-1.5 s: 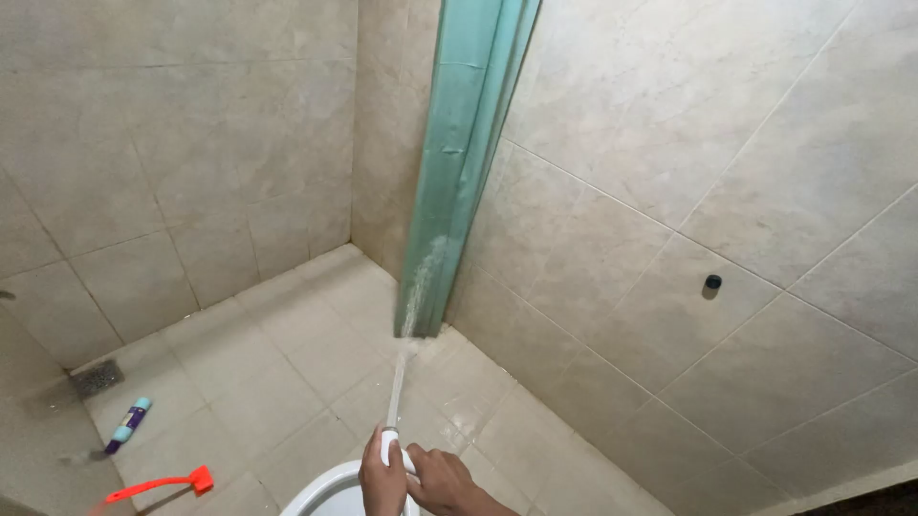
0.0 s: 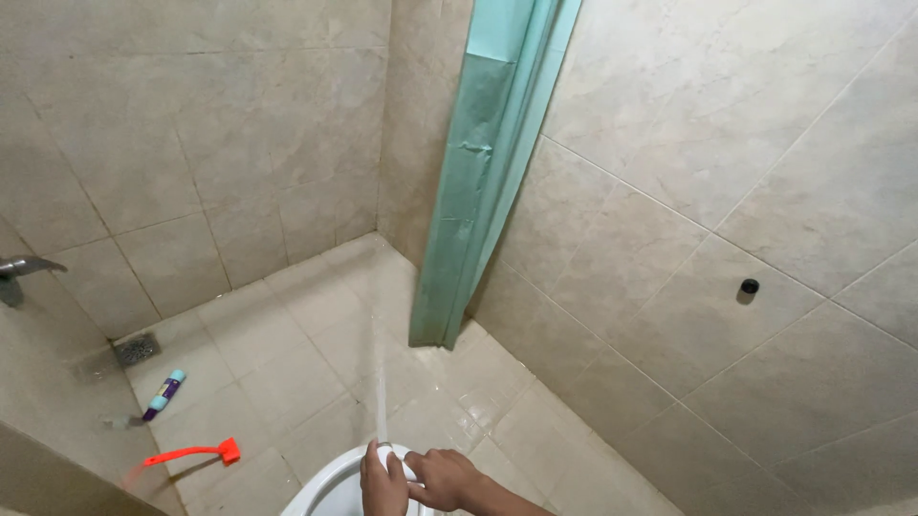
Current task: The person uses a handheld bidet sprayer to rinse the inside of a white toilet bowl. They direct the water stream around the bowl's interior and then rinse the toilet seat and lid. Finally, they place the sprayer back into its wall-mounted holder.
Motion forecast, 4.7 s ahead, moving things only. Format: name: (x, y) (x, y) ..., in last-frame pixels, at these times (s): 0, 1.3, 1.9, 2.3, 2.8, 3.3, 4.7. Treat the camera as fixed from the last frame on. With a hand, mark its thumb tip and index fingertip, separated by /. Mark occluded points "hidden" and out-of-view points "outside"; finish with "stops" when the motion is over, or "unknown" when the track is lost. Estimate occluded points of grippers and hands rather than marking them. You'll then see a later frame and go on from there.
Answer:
white handheld bidet sprayer: (390, 460) (388, 481) (384, 497) outside outside outside outside
left hand: (391, 452)/(373, 437) (389, 471)/(370, 456) (383, 492)/(365, 481) outside outside outside outside
right hand: (401, 487)/(416, 474) (400, 510)/(405, 483) outside/(411, 508) outside outside outside outside

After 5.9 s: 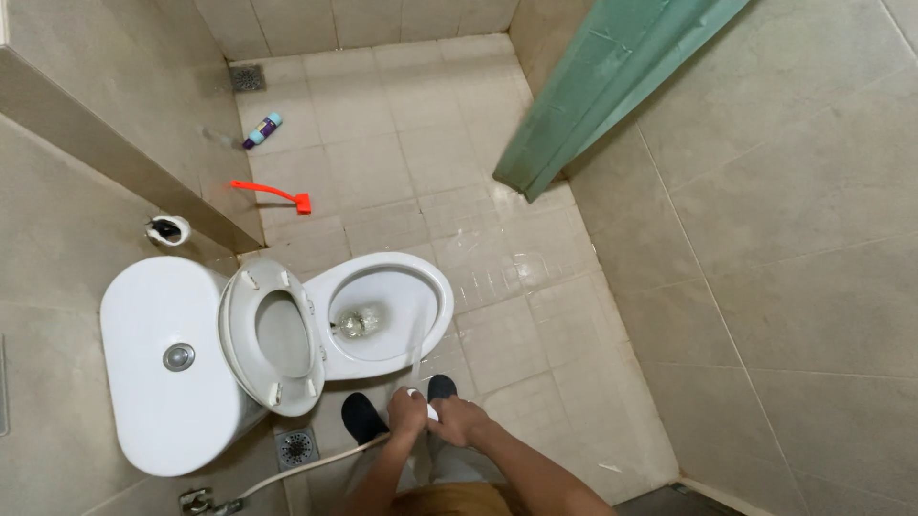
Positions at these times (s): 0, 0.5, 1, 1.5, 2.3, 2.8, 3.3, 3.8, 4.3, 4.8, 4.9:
white handheld bidet sprayer: (423, 406) (418, 417) (398, 419) (370, 417) (365, 415) (385, 408) (392, 399) stops
left hand: (415, 390)/(409, 387) (410, 402)/(407, 406) (386, 405)/(385, 409) (360, 404)/(358, 409) (354, 402)/(353, 405) (374, 399)/(374, 404) (382, 386)/(378, 387) (384, 381)/(380, 378) (390, 380)/(387, 378) stops
right hand: (428, 422)/(438, 416) (417, 433)/(432, 429) (398, 437)/(413, 425) (371, 434)/(387, 420) (364, 434)/(378, 417) (380, 426)/(400, 413) (392, 418)/(410, 409) (388, 419)/(409, 407) (393, 419)/(415, 408) (391, 423)/(412, 414) (390, 424)/(412, 415)

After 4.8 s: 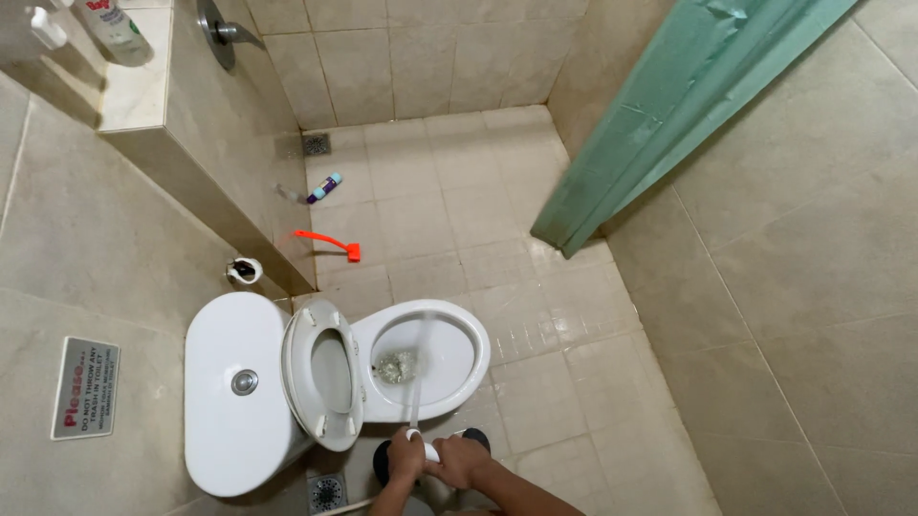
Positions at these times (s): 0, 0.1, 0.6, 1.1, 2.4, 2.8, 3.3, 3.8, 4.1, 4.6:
white handheld bidet sprayer: (425, 446) (424, 446) (428, 442) (371, 453) (372, 456) (399, 448) (420, 450) (412, 452) (426, 449) (441, 444)
left hand: (415, 430)/(413, 429) (416, 430)/(413, 429) (419, 426)/(416, 423) (360, 440)/(359, 440) (360, 443)/(359, 441) (386, 433)/(384, 434) (412, 432)/(411, 437) (403, 436)/(403, 438) (417, 431)/(415, 434) (432, 426)/(431, 428)
right hand: (421, 466)/(441, 459) (420, 467)/(441, 460) (425, 460)/(442, 454) (379, 477)/(393, 455) (378, 480)/(395, 462) (398, 474)/(419, 452) (416, 468)/(438, 458) (406, 476)/(431, 462) (421, 470)/(440, 462) (436, 459)/(454, 458)

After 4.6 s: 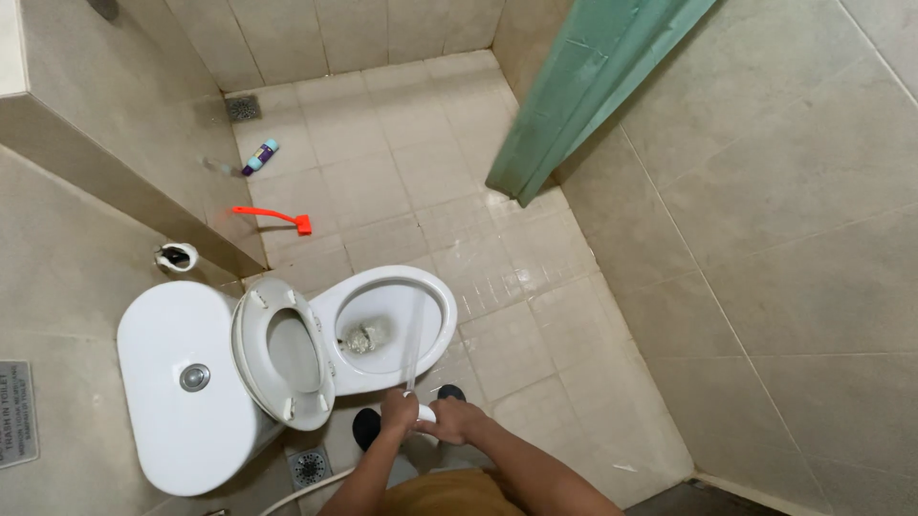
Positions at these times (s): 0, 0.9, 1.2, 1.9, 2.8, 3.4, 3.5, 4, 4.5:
white handheld bidet sprayer: (420, 410) (395, 416) (378, 407) (378, 404) (360, 403) (355, 391) (350, 387) (334, 384) (341, 376)
left hand: (410, 393)/(410, 395) (384, 401)/(382, 401) (368, 395)/(360, 390) (369, 391)/(362, 385) (347, 393)/(342, 388) (344, 381)/(339, 374) (338, 377)/(333, 371) (317, 374)/(308, 365) (326, 366)/(318, 356)
right hand: (415, 426)/(433, 422) (391, 439)/(410, 421) (378, 432)/(388, 405) (378, 427)/(397, 404) (366, 427)/(382, 405) (363, 412)/(381, 390) (363, 408)/(376, 386) (345, 402)/(358, 378) (353, 396)/(366, 372)

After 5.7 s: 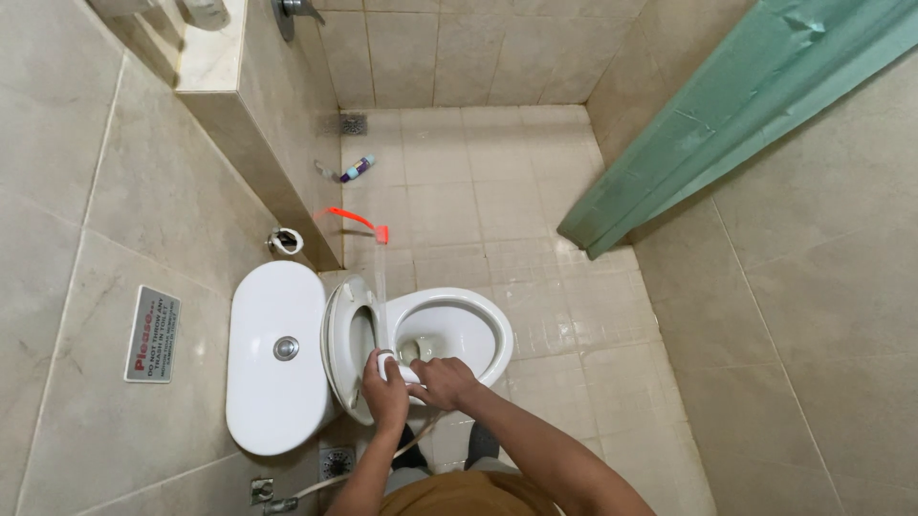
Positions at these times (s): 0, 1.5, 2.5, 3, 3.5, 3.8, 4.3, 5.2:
white handheld bidet sprayer: (399, 371) (401, 371) (446, 367) (474, 364) (466, 364) (450, 363) (426, 366) (415, 372)
left hand: (388, 359)/(379, 349) (390, 362)/(380, 351) (441, 353)/(434, 342) (473, 349)/(467, 337) (462, 349)/(456, 337) (445, 348)/(438, 336) (418, 353)/(411, 342) (405, 359)/(397, 347)
right hand: (407, 389)/(421, 373) (409, 395)/(422, 377) (452, 391)/(465, 379) (477, 387)/(492, 381) (469, 386)/(483, 379) (453, 383)/(469, 377) (432, 386)/(447, 377) (424, 394)/(438, 379)

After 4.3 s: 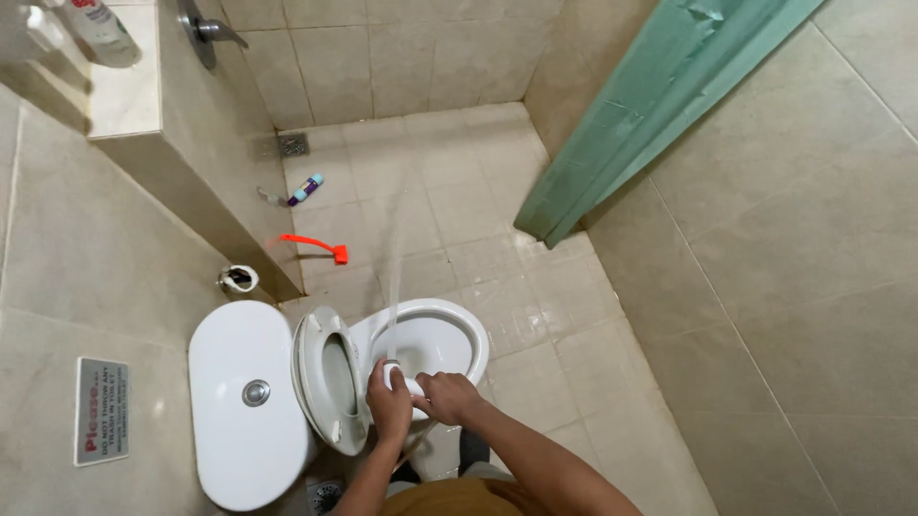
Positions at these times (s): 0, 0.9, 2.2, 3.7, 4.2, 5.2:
white handheld bidet sprayer: (403, 381) (393, 389) (409, 384) (368, 402) (396, 389) (404, 388)
left hand: (393, 369)/(385, 358) (381, 377)/(372, 366) (402, 370)/(393, 360) (355, 392)/(344, 379) (385, 376)/(377, 363) (394, 374)/(386, 359)
right hand: (412, 400)/(427, 388) (404, 409)/(418, 392) (416, 404)/(433, 394) (378, 421)/(394, 406) (401, 414)/(417, 397) (408, 410)/(423, 399)

